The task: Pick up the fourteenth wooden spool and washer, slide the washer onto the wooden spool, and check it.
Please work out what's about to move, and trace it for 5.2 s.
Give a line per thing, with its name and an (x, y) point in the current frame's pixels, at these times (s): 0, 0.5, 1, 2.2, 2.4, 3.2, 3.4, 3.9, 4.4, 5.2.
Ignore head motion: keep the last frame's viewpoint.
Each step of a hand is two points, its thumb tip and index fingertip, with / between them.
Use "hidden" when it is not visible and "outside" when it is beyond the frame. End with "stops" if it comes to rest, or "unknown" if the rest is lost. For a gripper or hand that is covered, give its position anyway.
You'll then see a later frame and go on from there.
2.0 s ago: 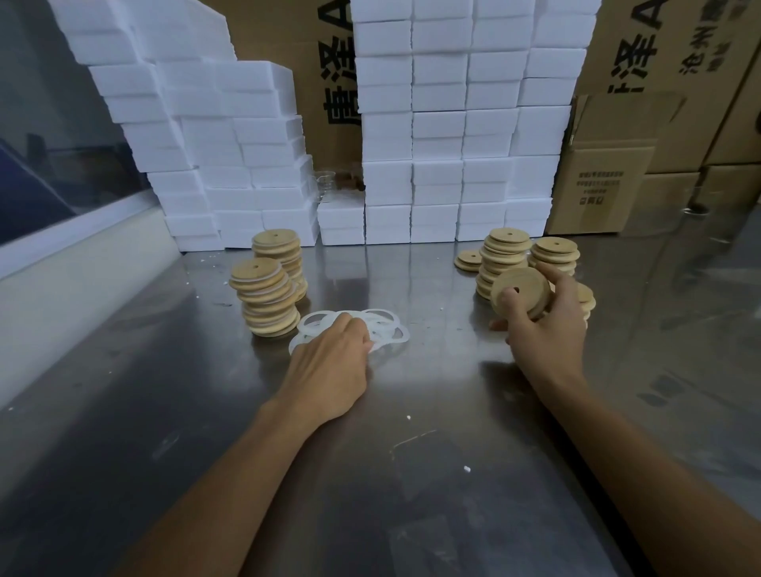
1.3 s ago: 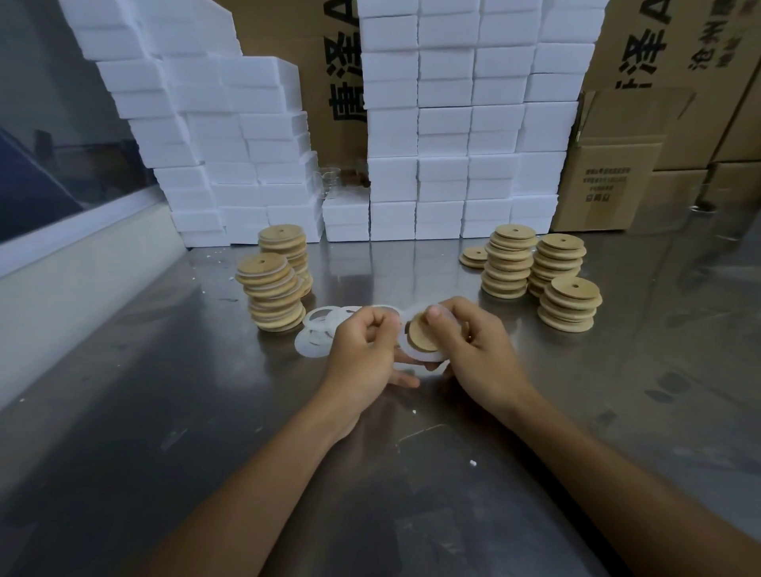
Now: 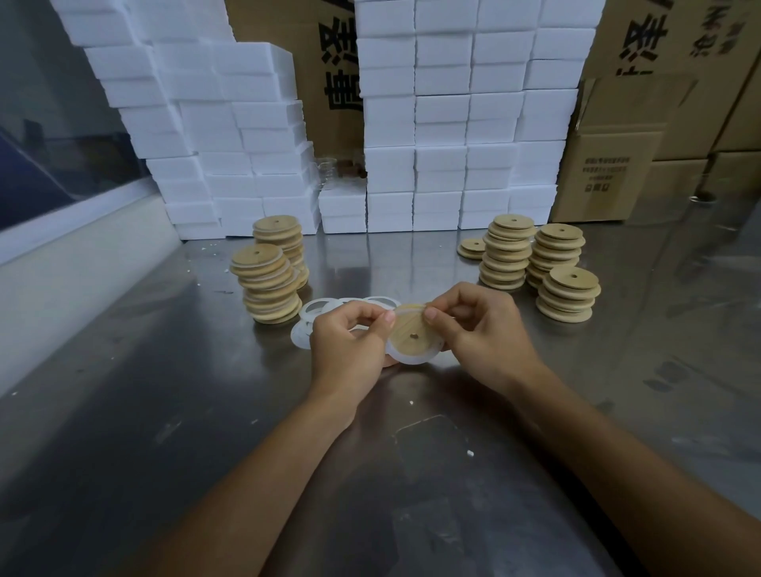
round wooden spool: (414, 333) (414, 331) (407, 339) (405, 312) (409, 310) (412, 336) (407, 336) (399, 334) (387, 318) (401, 335)
translucent white ring washer: (413, 357) (415, 355) (419, 365) (425, 335) (426, 333) (408, 336) (399, 331) (386, 325) (371, 318) (386, 329)
left hand: (387, 312)/(392, 319) (384, 324)/(385, 333) (430, 332)/(411, 344) (417, 302)/(412, 334) (425, 308)/(405, 354) (433, 335)/(409, 349) (426, 327)/(407, 343) (416, 319)/(405, 336) (408, 312)/(398, 330) (425, 335)/(419, 342)
right hand: (427, 312)/(429, 318) (432, 318)/(434, 322) (433, 321)/(420, 318) (427, 291)/(413, 301) (427, 294)/(409, 302) (425, 310)/(424, 318) (426, 306)/(419, 320) (418, 299)/(393, 319) (410, 318)/(414, 325) (410, 311)/(412, 316)

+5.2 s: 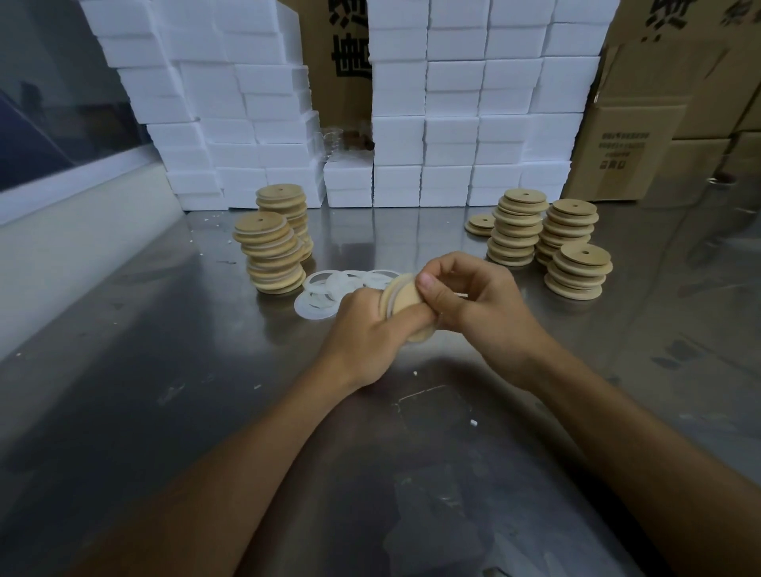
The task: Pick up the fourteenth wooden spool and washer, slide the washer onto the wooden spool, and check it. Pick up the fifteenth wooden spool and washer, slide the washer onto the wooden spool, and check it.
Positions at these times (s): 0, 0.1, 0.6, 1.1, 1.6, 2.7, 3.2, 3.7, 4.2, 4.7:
round wooden spool: (407, 305) (399, 291) (413, 286) (423, 273) (419, 249) (340, 201) (264, 202) (263, 210) stops
translucent white ring washer: (391, 299) (381, 286) (410, 270) (395, 270) (386, 251) (344, 230) hidden hidden hidden hidden
left hand: (431, 305)/(424, 313) (422, 287)/(420, 305) (397, 286)/(381, 288) (391, 280)/(403, 306) (398, 278)/(417, 296) (315, 224)/(329, 240) (253, 216)/(256, 223) (244, 214)/(246, 228) (236, 236)/(245, 247) (247, 246)/(239, 251)
right hand: (416, 280)/(418, 285) (422, 275)/(421, 280) (433, 284)/(437, 283) (445, 258)/(447, 262) (420, 281)/(415, 296) (428, 287)/(429, 309) (424, 290)/(425, 310) (423, 289)/(425, 310) (436, 282)/(437, 301) (537, 274)/(564, 244)

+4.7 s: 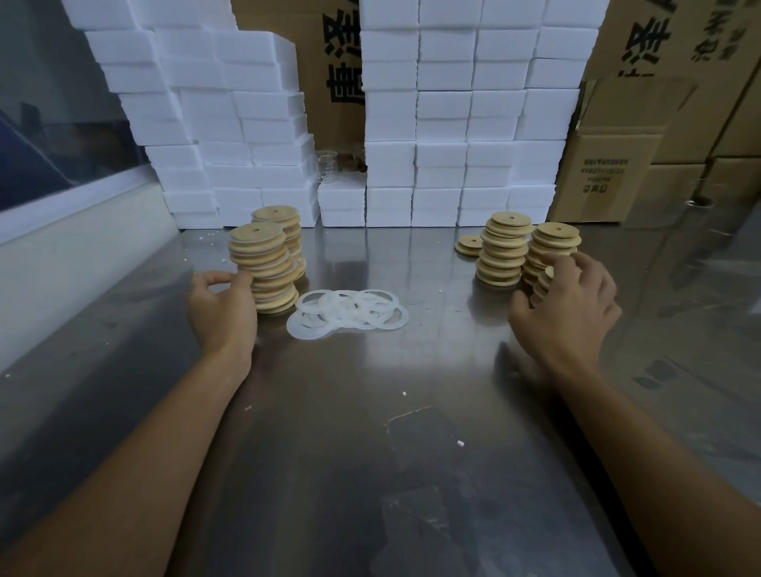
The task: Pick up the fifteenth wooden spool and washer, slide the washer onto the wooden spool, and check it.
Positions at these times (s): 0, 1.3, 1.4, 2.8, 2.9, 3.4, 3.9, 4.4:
round wooden spool: (554, 277) (547, 264) (535, 257) (411, 314) (405, 321) (392, 325) stops
translucent white ring washer: hidden hidden hidden (383, 332) (379, 333) (384, 341) (393, 341) (392, 346)
left hand: (241, 267)/(233, 272) (339, 315)/(342, 313) (336, 314)/(342, 318) (376, 297)/(368, 293) (375, 297)/(368, 292) (383, 301)/(383, 300) (381, 301)/(381, 303) (371, 304)/(374, 309)
right hand: (523, 295)/(548, 267) (532, 259)/(546, 251) (530, 257)/(536, 247) (414, 298)/(414, 306) (412, 302)/(409, 314) (410, 306)/(413, 310) (414, 306)/(417, 308) (417, 315)/(421, 321)

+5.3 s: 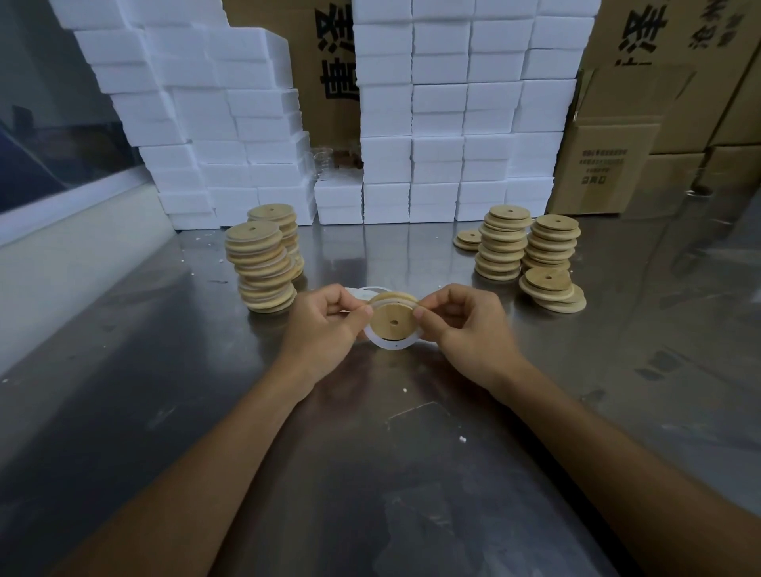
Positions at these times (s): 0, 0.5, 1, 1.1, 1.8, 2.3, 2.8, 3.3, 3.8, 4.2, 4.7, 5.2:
round wooden spool: (394, 318) (399, 321) (392, 326) (395, 321) (393, 309) (401, 325) (398, 321) (396, 314) (403, 326) (378, 298) (394, 317) (386, 305)
translucent white ring washer: (392, 344) (400, 345) (406, 348) (407, 339) (404, 335) (391, 317) (388, 316) (384, 310) (392, 318) (358, 291) (378, 311) (396, 281)
left hand: (366, 310)/(365, 315) (391, 321)/(377, 300) (411, 318)/(397, 343) (409, 300)/(402, 327) (404, 291)/(408, 319) (417, 315)/(402, 337) (413, 308)/(394, 335) (411, 298)/(400, 329) (418, 309)/(404, 335) (386, 280)/(375, 316) (414, 300)/(406, 322) (369, 274)/(379, 279)
right hand: (415, 313)/(417, 312) (421, 311)/(415, 306) (405, 306)/(405, 317) (409, 294)/(407, 310) (414, 296)/(400, 301) (413, 292)/(410, 305) (416, 293)/(409, 315) (417, 291)/(396, 309) (419, 294)/(417, 319) (397, 314)/(391, 320) (417, 298)/(414, 309) (402, 301)/(407, 308)

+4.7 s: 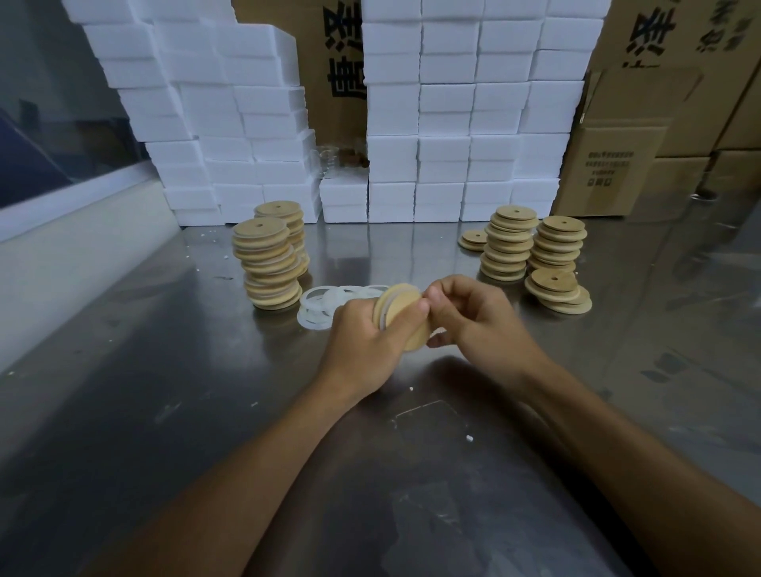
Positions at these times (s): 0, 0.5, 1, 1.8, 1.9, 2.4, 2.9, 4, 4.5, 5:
round wooden spool: (402, 315) (394, 303) (419, 290) (410, 309) (409, 310) (418, 311) (420, 288) (314, 215) (275, 183) (276, 195)
translucent white ring washer: (385, 309) (404, 279) (417, 270) (409, 289) (407, 292) (417, 289) (417, 264) (315, 242) (275, 196) hidden
left hand: (423, 298)/(413, 321) (378, 272)/(387, 277) (386, 292)/(391, 292) (380, 298)/(380, 305) (380, 297)/(380, 302) (393, 295)/(391, 299) (389, 292)/(388, 299) (287, 239)/(286, 252) (252, 191)/(242, 187) (248, 193)/(249, 181)
right hand: (425, 296)/(421, 307) (409, 300)/(414, 307) (443, 286)/(447, 289) (427, 297)/(434, 291) (416, 308)/(424, 294) (432, 294)/(434, 296) (447, 282)/(442, 287) (424, 315)/(423, 321) (420, 319)/(419, 324) (415, 321)/(415, 328)

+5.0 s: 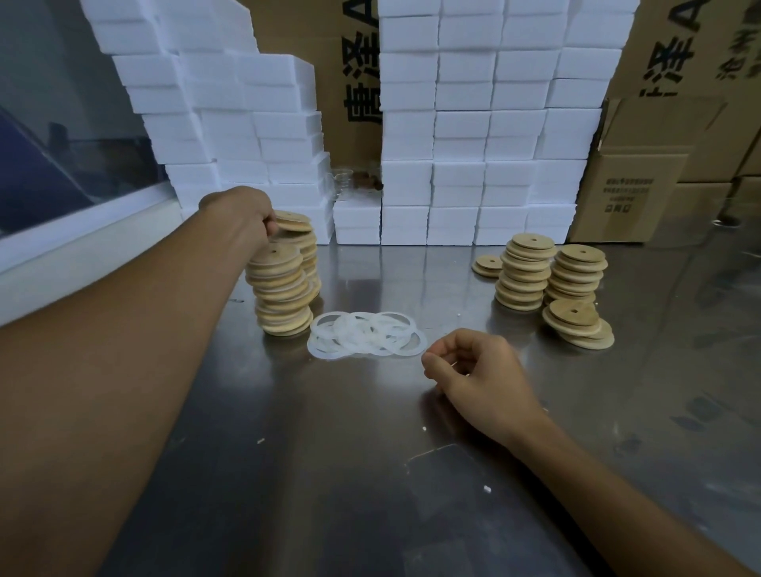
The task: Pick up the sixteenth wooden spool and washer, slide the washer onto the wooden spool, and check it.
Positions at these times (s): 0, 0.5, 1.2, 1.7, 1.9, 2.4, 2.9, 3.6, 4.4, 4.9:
round wooden spool: (573, 314) (573, 314) (562, 320) (554, 324) (545, 328) (495, 333) (428, 365) (423, 360) (418, 355) (415, 356)
translucent white ring washer: hidden hidden hidden hidden hidden (391, 366) (431, 359) (420, 374) stops
left hand: (263, 219)/(264, 208) (263, 232)/(260, 218) (380, 342)/(378, 344) (379, 342)/(375, 328) (377, 343)/(377, 344) (371, 323)/(376, 335) (398, 326)/(409, 342) (407, 338)/(407, 338) (392, 334)/(393, 341) (387, 337)/(386, 349)
right hand: (428, 355)/(429, 362) (432, 353)/(430, 358) (515, 331)/(541, 287) (535, 336)/(553, 312) (535, 335)/(550, 311) (467, 327)/(470, 319) (450, 308)/(416, 343) (435, 331)/(432, 333) (438, 338)/(437, 341) (437, 347)/(439, 348)

